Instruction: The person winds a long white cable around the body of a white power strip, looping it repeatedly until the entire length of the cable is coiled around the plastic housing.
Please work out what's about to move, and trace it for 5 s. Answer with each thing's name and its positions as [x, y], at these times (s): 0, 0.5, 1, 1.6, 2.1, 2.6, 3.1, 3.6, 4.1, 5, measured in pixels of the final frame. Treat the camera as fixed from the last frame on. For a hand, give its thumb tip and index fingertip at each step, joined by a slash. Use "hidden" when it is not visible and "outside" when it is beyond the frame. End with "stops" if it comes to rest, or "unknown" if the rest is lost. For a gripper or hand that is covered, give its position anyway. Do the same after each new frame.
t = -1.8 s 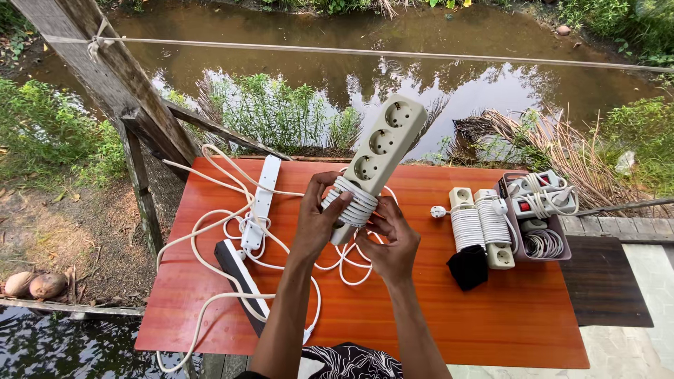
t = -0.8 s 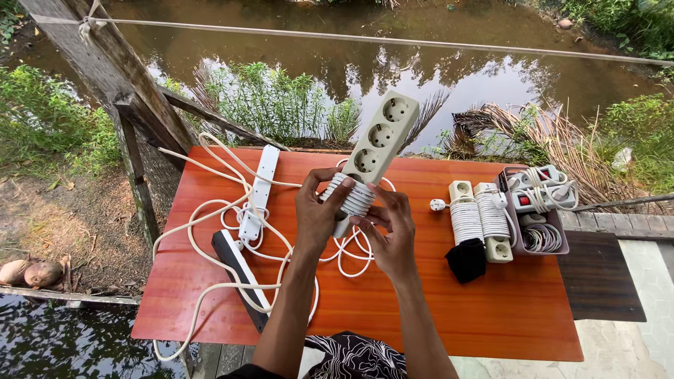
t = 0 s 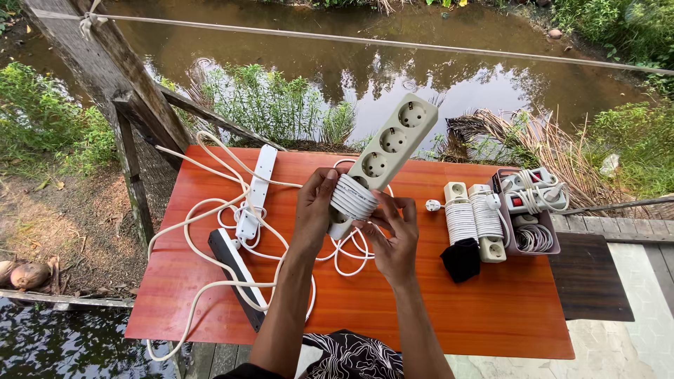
off-white power strip with long white cable: [377, 168] [391, 174] [400, 167] [383, 162] [381, 164] [380, 177] [379, 204] [356, 243] [336, 198] [346, 163]
left hand: [332, 174]/[347, 177] [343, 188]/[327, 161] [360, 215]/[373, 168] [370, 195]/[355, 165] [377, 200]/[352, 161] [373, 217]/[360, 179] [356, 239]/[360, 202] [328, 259]/[350, 226] [314, 226]/[326, 183] [337, 198]/[327, 155]
right hand: [356, 222]/[373, 191] [371, 215]/[392, 189] [371, 212]/[392, 186] [364, 214]/[373, 188] [370, 211]/[374, 190] [396, 221]/[393, 209] [391, 210]/[389, 206] [370, 218]/[381, 215] [351, 223]/[341, 206] [372, 226]/[362, 216]

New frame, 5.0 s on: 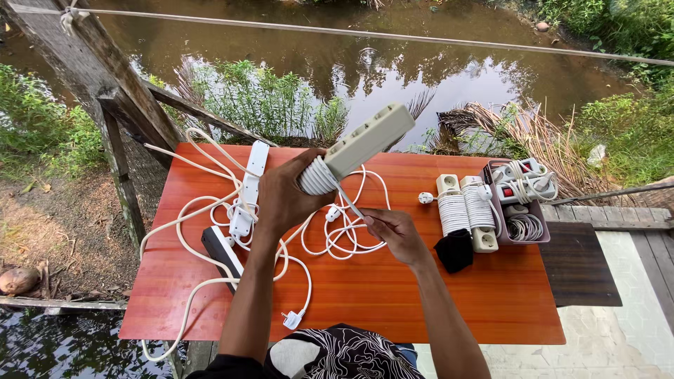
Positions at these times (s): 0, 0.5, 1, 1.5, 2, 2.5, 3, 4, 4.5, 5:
off-white power strip with long white cable: [342, 158] [363, 208] [350, 237] [342, 194] [347, 183] [342, 176] [329, 160] [358, 253] [348, 251] [323, 179]
left hand: [334, 193]/[323, 150] [330, 239]/[344, 199] [321, 257]/[341, 220] [319, 218]/[333, 174] [330, 216]/[329, 166] [325, 212]/[328, 157] [315, 199]/[304, 150] [314, 273]/[352, 229] [304, 270]/[348, 216] [304, 203]/[310, 162]
right hand: [370, 222]/[359, 211] [382, 205]/[378, 202] [361, 216]/[374, 212] [344, 214]/[335, 195] [354, 215]/[346, 192] [355, 225]/[347, 203] [371, 222]/[362, 217] [358, 218]/[365, 213] [359, 217]/[376, 206] [344, 215]/[337, 198]

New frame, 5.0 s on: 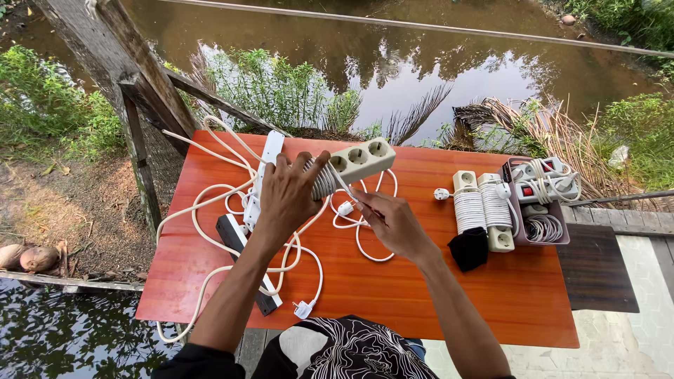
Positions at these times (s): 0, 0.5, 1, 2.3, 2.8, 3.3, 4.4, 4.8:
off-white power strip with long white cable: [337, 171] [347, 161] [339, 162] [337, 214] [342, 171] [354, 175] stops
left hand: [317, 195]/[324, 153] [330, 192]/[330, 147] [331, 203]/[323, 154] [320, 227]/[336, 193] [322, 198]/[337, 154] [346, 216]/[332, 164] [356, 208]/[325, 167] [365, 209]/[334, 173]
right hand: [357, 208]/[351, 191] [361, 206]/[355, 188] [388, 208]/[381, 205] [366, 219]/[354, 195] [343, 217]/[349, 173] [362, 198]/[360, 180] [348, 213]/[361, 186] [348, 213]/[362, 191]

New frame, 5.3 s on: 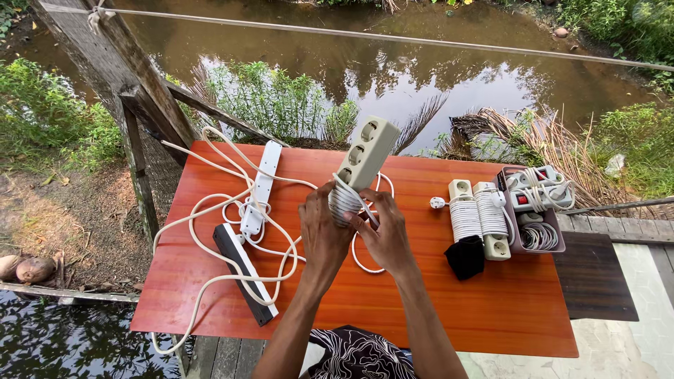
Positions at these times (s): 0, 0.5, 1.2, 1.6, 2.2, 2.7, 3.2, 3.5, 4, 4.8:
off-white power strip with long white cable: [355, 177] [360, 176] [367, 180] [363, 181] [358, 185] [354, 191] [355, 191] [358, 196] [368, 200] [390, 196]
left hand: [356, 216]/[332, 182] [366, 217]/[323, 166] [366, 236]/[339, 179] [364, 236]/[339, 180] [362, 241]/[330, 173] [353, 242]/[331, 182] [354, 246]/[333, 185] [359, 251]/[340, 188] [341, 239]/[367, 214] [354, 202]/[367, 193]
right hand: [346, 215]/[359, 193] [350, 217]/[370, 192] [367, 224]/[384, 198] [365, 224]/[382, 198] [383, 220]/[383, 202] [384, 223]/[386, 209] [387, 215]/[382, 207] [387, 212]/[382, 203] [388, 212]/[387, 182] [397, 197]/[413, 176]

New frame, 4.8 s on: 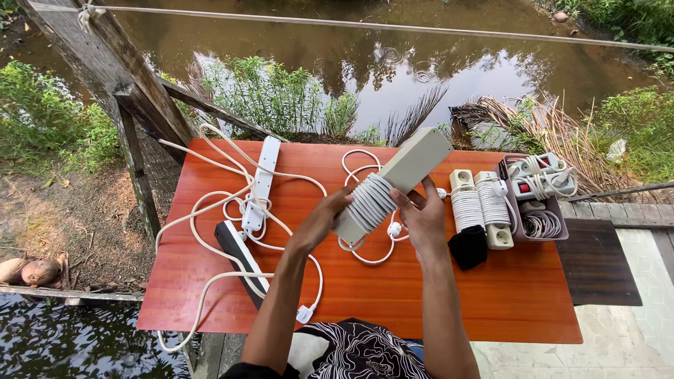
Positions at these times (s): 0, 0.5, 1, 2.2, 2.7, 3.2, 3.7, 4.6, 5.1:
off-white power strip with long white cable: [385, 189] [383, 187] [377, 184] [371, 186] [368, 188] [368, 189] [375, 188] [371, 196] [368, 221]
left hand: [349, 197]/[363, 188] [386, 232]/[369, 170] [376, 234]/[358, 170] [360, 198]/[352, 175] [352, 189]/[350, 180] [355, 197]/[355, 180] [364, 196]/[355, 180] [359, 201]/[364, 190] [361, 230]/[371, 204]
right hand: [393, 190]/[408, 168] [390, 190]/[413, 176] [394, 200]/[382, 189] [363, 239]/[379, 185] [358, 241]/[373, 190] [362, 245]/[377, 195] [355, 242]/[368, 190] [390, 225]/[395, 221] [401, 210]/[402, 201]

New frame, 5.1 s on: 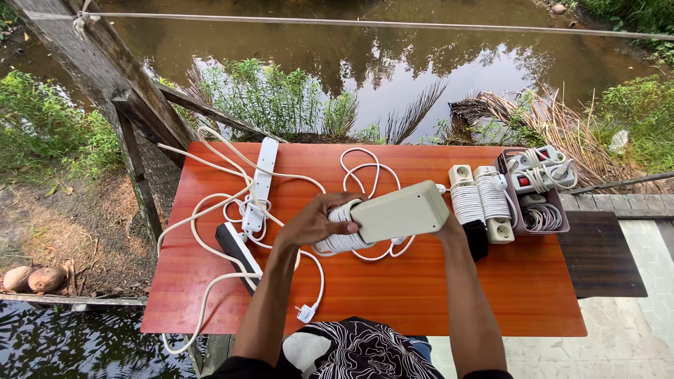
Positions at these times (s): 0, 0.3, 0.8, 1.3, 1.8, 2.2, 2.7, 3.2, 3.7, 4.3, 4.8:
off-white power strip with long white cable: [369, 221] [378, 247] [356, 192] [359, 194] [342, 173] [348, 177] [365, 206] [369, 233] [357, 235] [326, 179] [339, 179]
left hand: [360, 229]/[370, 203] [365, 265]/[383, 226] [347, 202]/[346, 181] [359, 214]/[352, 174] [350, 193]/[325, 158] [343, 208]/[331, 163] [370, 240]/[357, 186] [353, 254]/[367, 204] [343, 261]/[369, 197] [331, 197]/[317, 156] [345, 202]/[334, 159]
right hand: [402, 209]/[402, 200] [383, 216]/[389, 211] [367, 237]/[373, 203] [369, 222]/[365, 206] [365, 221]/[359, 206] [382, 220]/[373, 225] [382, 213]/[380, 194] [387, 227]/[386, 219] [389, 199]/[400, 198] [341, 234]/[338, 208] [355, 235]/[349, 212]

